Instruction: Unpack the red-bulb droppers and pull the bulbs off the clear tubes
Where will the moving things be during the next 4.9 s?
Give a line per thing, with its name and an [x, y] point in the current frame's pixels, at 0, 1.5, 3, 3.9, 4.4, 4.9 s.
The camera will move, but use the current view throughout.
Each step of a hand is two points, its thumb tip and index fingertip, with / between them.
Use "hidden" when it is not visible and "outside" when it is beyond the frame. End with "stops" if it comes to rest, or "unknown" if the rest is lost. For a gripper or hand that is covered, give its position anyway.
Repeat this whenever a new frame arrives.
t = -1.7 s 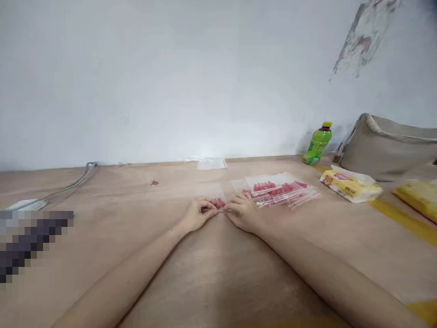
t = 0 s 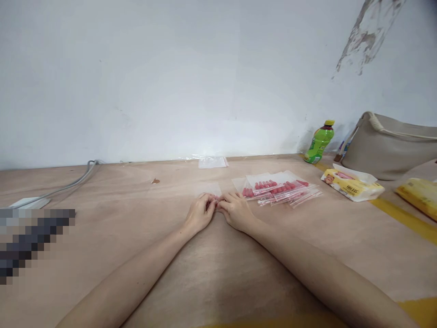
clear zip bag: [212, 194] [204, 209] [194, 206] stops
red-bulb droppers: hidden [211, 203] [210, 199] [218, 197] [220, 196] [221, 196]
left hand: [215, 202]/[217, 206] [204, 215]/[202, 204] [191, 212]/[191, 201] stops
right hand: [219, 207]/[219, 208] [216, 206]/[212, 205] [226, 200]/[221, 198] [214, 199]/[215, 196] [237, 183]/[236, 183] [229, 197]/[228, 197]

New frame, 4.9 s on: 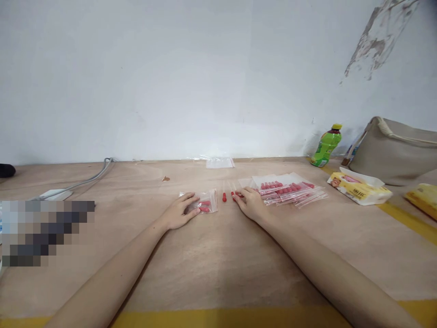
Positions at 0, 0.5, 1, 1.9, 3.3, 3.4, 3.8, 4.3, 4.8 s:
clear zip bag: [205, 202] [201, 204] [201, 203] [202, 205] [143, 201] stops
clear zip bag: [270, 184] [270, 184] [270, 184] [270, 184] [270, 184] [270, 184] [270, 184] [268, 183] [273, 174]
red-bulb droppers: [205, 206] [205, 206] [203, 205] [213, 198] hidden hidden [218, 194] [221, 195] [225, 194]
left hand: [199, 210]/[200, 198] [200, 211]/[201, 199] [198, 207]/[200, 198] [200, 212]/[200, 195] [182, 190]/[180, 185] [201, 198]/[199, 187] [221, 200]/[219, 188] [226, 203]/[224, 188] [226, 201]/[223, 184]
right hand: [236, 195]/[234, 195] [209, 205]/[208, 204] [208, 214]/[208, 206] [215, 202]/[211, 199] [216, 200]/[215, 199] [215, 199]/[217, 198] [241, 182]/[240, 182] [268, 195]/[263, 187] [285, 172]/[284, 172]

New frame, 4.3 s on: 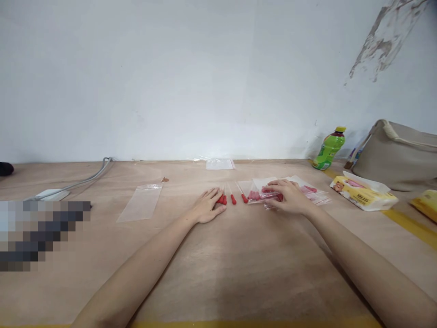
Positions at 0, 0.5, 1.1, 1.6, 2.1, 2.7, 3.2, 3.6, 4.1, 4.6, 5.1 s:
clear zip bag: [269, 187] [274, 178] [218, 249] [225, 250] [222, 253] [222, 257] [214, 260] [216, 228] [219, 226] stops
red-bulb droppers: hidden hidden hidden hidden hidden hidden hidden [210, 220] [211, 219] [207, 215] [203, 212]
left hand: [225, 206]/[224, 190] [226, 204]/[223, 187] [210, 208]/[212, 208] [217, 216]/[213, 222] [216, 219]/[212, 221] [217, 218]/[208, 225] [210, 221]/[202, 225] [198, 218]/[200, 221] [208, 211]/[212, 217] [208, 217]/[210, 213] [205, 215]/[204, 210]
right hand: [269, 199]/[264, 190] [287, 175]/[285, 175] [223, 217]/[224, 223] [222, 215]/[225, 216] [220, 219]/[222, 218] [218, 219]/[219, 220] [217, 231]/[219, 229] [226, 233]/[227, 225] [234, 228]/[231, 222] stops

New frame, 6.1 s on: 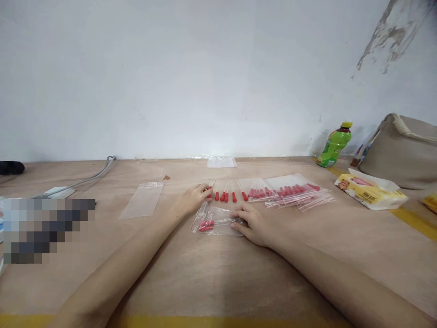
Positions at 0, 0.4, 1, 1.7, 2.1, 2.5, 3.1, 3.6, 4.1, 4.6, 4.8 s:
clear zip bag: [216, 220] [216, 221] [217, 222] [214, 222] [213, 222] [212, 222] [214, 227] [217, 226] [159, 190] [153, 195] [144, 198]
clear zip bag: [256, 190] [256, 190] [256, 190] [256, 190] [256, 190] [256, 190] [256, 190] [254, 190] [249, 190] [253, 175] [241, 183]
red-bulb droppers: [208, 225] [208, 225] [208, 225] [160, 188] [200, 190] [204, 194] stops
left hand: [211, 198]/[213, 195] [202, 197]/[204, 193] [205, 234]/[211, 224] [158, 189]/[157, 186] [195, 196]/[204, 192] [202, 201]/[210, 194] [199, 238]/[209, 213] [208, 217]/[202, 208] [152, 193]/[145, 193] [157, 193]/[150, 183] [179, 193]/[176, 184]
right hand: [234, 224]/[229, 218] [234, 225]/[230, 219] [235, 222]/[238, 224] [233, 223]/[229, 220] [233, 227]/[227, 220] [232, 227]/[226, 217] [233, 239]/[227, 215] [261, 201]/[253, 193] [249, 197]/[242, 199] [262, 176]/[258, 170] [255, 176]/[253, 174]

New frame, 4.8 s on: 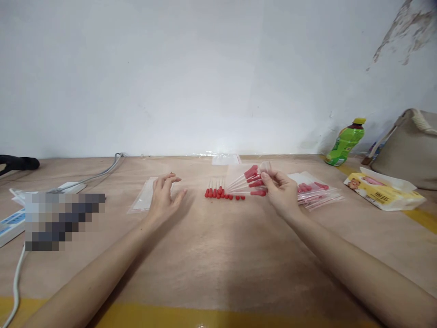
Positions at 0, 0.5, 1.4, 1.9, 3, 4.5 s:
clear zip bag: [247, 180] [218, 224] [216, 224] [215, 225] [216, 225] [219, 222]
left hand: [184, 190]/[181, 180] [230, 223]/[236, 204] [229, 215]/[239, 215] [230, 215]/[238, 219] [228, 216]/[232, 221] [218, 235]/[219, 205]
right hand: [262, 174]/[259, 172] [232, 209]/[229, 208] [239, 220]/[234, 220] [237, 218]/[233, 222] [237, 223]/[235, 228] [229, 220]/[230, 225]

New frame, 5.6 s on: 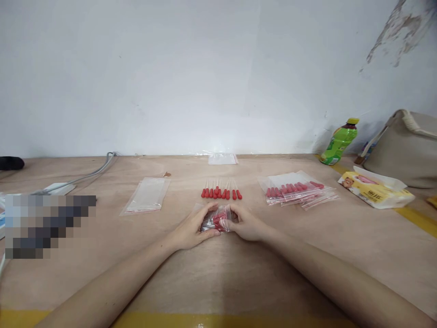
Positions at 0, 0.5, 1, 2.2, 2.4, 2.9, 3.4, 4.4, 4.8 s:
clear zip bag: [216, 220] [218, 219] [219, 219] [219, 218] [218, 219] [218, 221] [210, 220] [201, 223] [152, 193]
red-bulb droppers: [219, 219] [233, 211] [264, 177] [239, 192] stops
red-bulb dropper: hidden [220, 227] [220, 227] [220, 227] [220, 227] [220, 227] [251, 182] [243, 192] [243, 192]
left hand: [217, 232]/[218, 205] [218, 232]/[218, 206] [217, 231]/[218, 208] [218, 231]/[219, 208] [219, 231]/[220, 208] [218, 232]/[219, 207] [212, 237]/[214, 215] [198, 207]/[193, 210] [143, 187]/[147, 185]
right hand: [224, 221]/[223, 218] [233, 212]/[234, 206] [268, 177]/[269, 172] [239, 200]/[243, 183] [240, 199]/[244, 186] [226, 233]/[229, 231] [257, 179]/[259, 179] [276, 200]/[271, 181] [296, 194]/[291, 188]

